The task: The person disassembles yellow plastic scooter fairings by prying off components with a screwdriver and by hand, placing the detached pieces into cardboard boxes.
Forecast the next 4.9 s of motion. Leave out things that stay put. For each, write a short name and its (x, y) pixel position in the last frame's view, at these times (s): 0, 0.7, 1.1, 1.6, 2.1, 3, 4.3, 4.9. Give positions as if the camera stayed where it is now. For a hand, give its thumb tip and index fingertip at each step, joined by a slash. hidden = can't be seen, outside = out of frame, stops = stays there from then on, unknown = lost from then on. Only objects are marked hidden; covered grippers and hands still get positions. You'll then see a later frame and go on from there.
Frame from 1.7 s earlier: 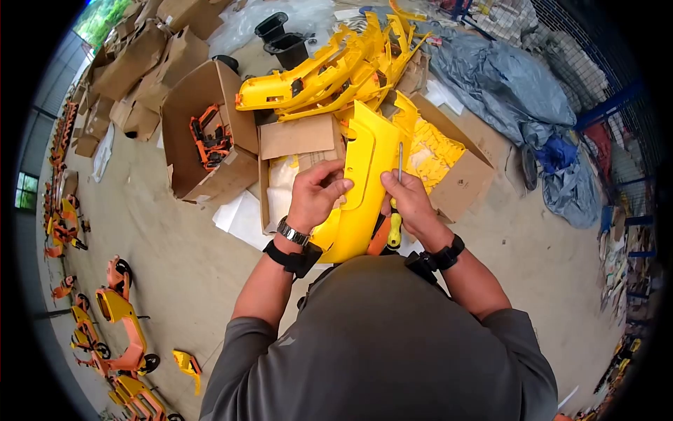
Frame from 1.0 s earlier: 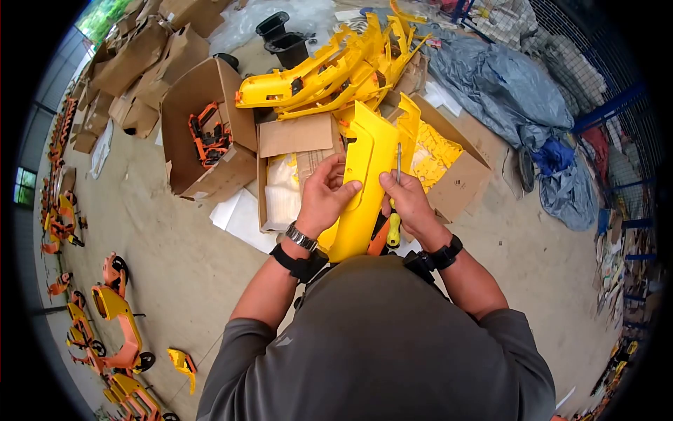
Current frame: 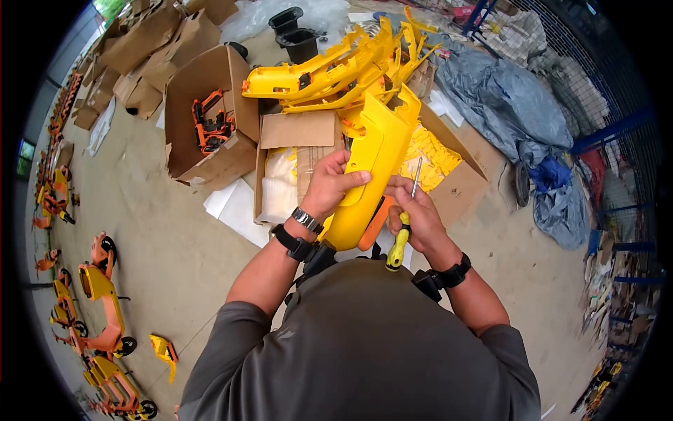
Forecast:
yellow scooter fairing with orange trim: (370, 174) (363, 167) (361, 159) (369, 178) (377, 186) (336, 180) (338, 203) (373, 197)
yellow-handled screwdriver: (405, 223) (387, 185) (390, 185) (401, 154) (419, 181) hidden (419, 232) (460, 218)
left hand: (368, 176)/(368, 158) (364, 155)/(362, 140) (362, 145)/(361, 132) (370, 164)/(368, 150) (389, 181)/(385, 172) (401, 193)/(400, 173) (375, 229)/(375, 212) (395, 239)/(398, 223)
right hand: (400, 187)/(384, 183) (360, 184)/(374, 178) (362, 176)/(364, 167) (373, 151)/(375, 134) (392, 170)/(396, 163) (417, 177)/(429, 140) (421, 233)/(413, 226) (456, 225)/(454, 226)

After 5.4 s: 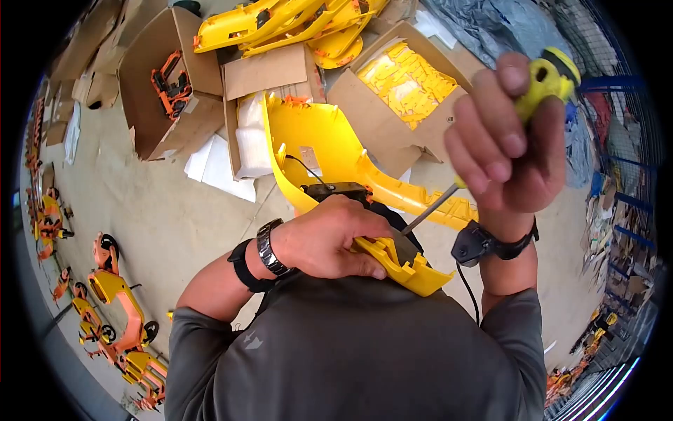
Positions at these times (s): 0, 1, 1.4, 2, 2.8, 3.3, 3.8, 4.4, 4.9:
yellow scooter fairing with orange trim: (342, 179) (338, 185) (341, 188) (273, 206) (305, 162) (321, 190) (319, 196) (308, 196) (285, 196)
yellow-handled screwdriver: (505, 132) (433, 133) (472, 162) (389, 198) (401, 211) (386, 156) (329, 172) (372, 207) (364, 218)
left hand: (379, 276)/(386, 247) (379, 281)/(382, 254) (383, 280)/(392, 257) (395, 232)/(390, 216) (363, 230)/(369, 199) (362, 267)/(366, 240) (361, 271)/(367, 246) (363, 250)/(363, 224) (347, 245)/(354, 222)
right hand: (563, 106)/(511, 79) (455, 117)/(385, 99) (415, 192)/(418, 145) (398, 226)/(413, 196) (404, 242)/(413, 214) (433, 68)/(395, 53) (318, 122)/(318, 121) (369, 239)/(366, 202) (362, 244)/(372, 222)

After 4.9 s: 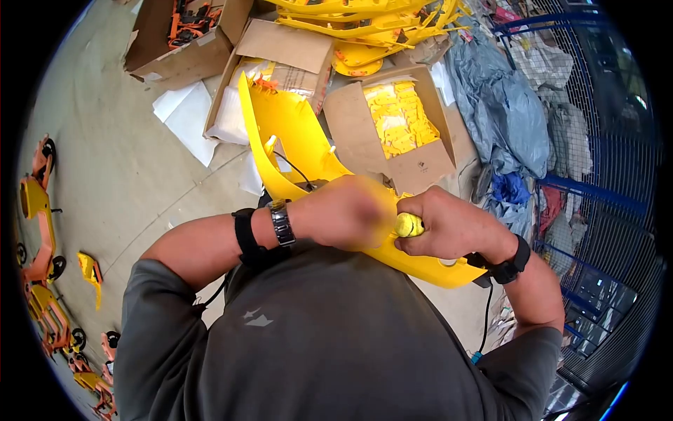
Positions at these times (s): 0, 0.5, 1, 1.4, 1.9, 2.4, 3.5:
yellow scooter fairing with orange trim: (326, 177) (339, 182) (351, 185) (357, 207) (317, 244) (230, 221) (63, 290)
yellow-handled screwdriver: (407, 225) (444, 205) (488, 225) (485, 203) (394, 180) (257, 200) (116, 152)
left hand: (376, 244)/(386, 225) (375, 243)/(383, 222) (382, 234)/(379, 209) (357, 211)/(339, 194) (146, 287)/(177, 283) (116, 276)/(109, 263) (69, 302)/(71, 306)
right hand: (402, 246)/(409, 230) (425, 231)/(428, 214) (454, 228)/(479, 201) (469, 197)/(473, 185) (382, 181)/(362, 151) (247, 231)/(245, 191) (106, 165)/(111, 161)

